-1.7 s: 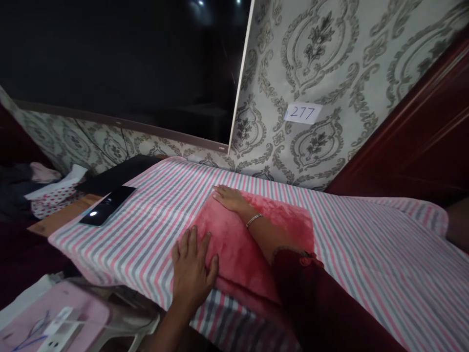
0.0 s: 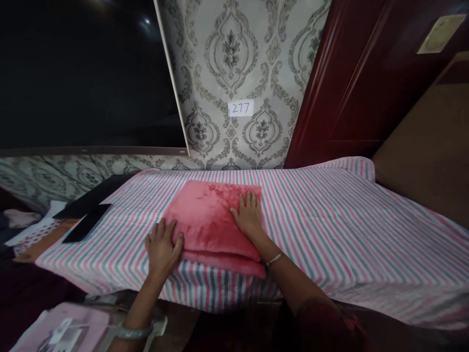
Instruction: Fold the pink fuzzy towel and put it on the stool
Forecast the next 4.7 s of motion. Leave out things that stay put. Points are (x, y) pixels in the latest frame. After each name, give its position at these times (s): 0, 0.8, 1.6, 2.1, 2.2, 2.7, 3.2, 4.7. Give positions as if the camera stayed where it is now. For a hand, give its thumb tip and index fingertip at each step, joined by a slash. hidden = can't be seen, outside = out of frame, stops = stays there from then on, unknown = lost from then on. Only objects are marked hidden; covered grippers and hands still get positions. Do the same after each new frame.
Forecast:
left hand: (177, 232)/(174, 221) (211, 196)/(207, 188) (198, 191)/(193, 185) (221, 190)/(219, 183) (235, 193)/(235, 188) (193, 186)/(194, 187) (189, 198)/(186, 189) (180, 227)/(177, 215)
right hand: (231, 208)/(241, 195) (231, 210)/(240, 197) (236, 187)/(242, 179) (237, 194)/(244, 188) (238, 195)/(244, 188) (237, 196)/(243, 190) (239, 194)/(245, 190) (231, 225)/(232, 210)

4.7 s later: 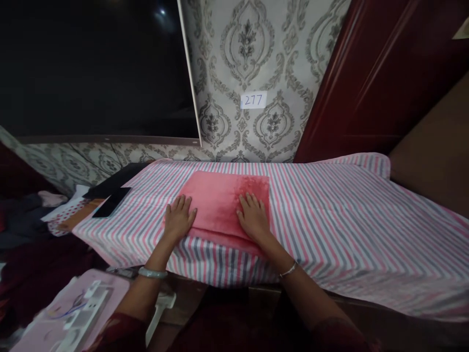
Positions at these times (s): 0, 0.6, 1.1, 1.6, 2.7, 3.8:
left hand: (193, 209)/(189, 199) (240, 236)/(240, 217) (194, 226)/(190, 210) (190, 224)/(189, 211) (249, 198)/(249, 186) (253, 182)/(255, 176)
right hand: (239, 210)/(240, 198) (246, 231)/(247, 214) (247, 230)/(247, 214) (262, 180)/(265, 171) (261, 172)/(262, 165) (263, 179)/(266, 175)

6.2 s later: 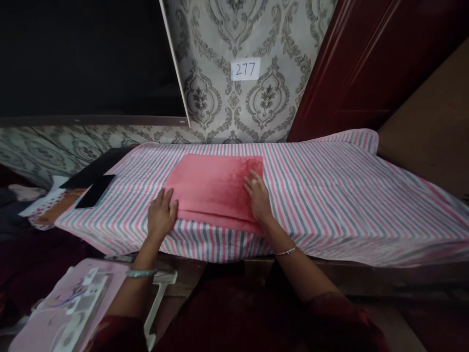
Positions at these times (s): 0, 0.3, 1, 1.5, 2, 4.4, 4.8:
left hand: (176, 200)/(171, 190) (176, 200)/(171, 189) (177, 202)/(172, 191) (186, 206)/(177, 190) (216, 214)/(225, 195) unknown
right hand: (253, 180)/(249, 170) (243, 222)/(242, 201) (245, 227)/(247, 205) (254, 226)/(242, 203) (251, 212)/(238, 195) unknown

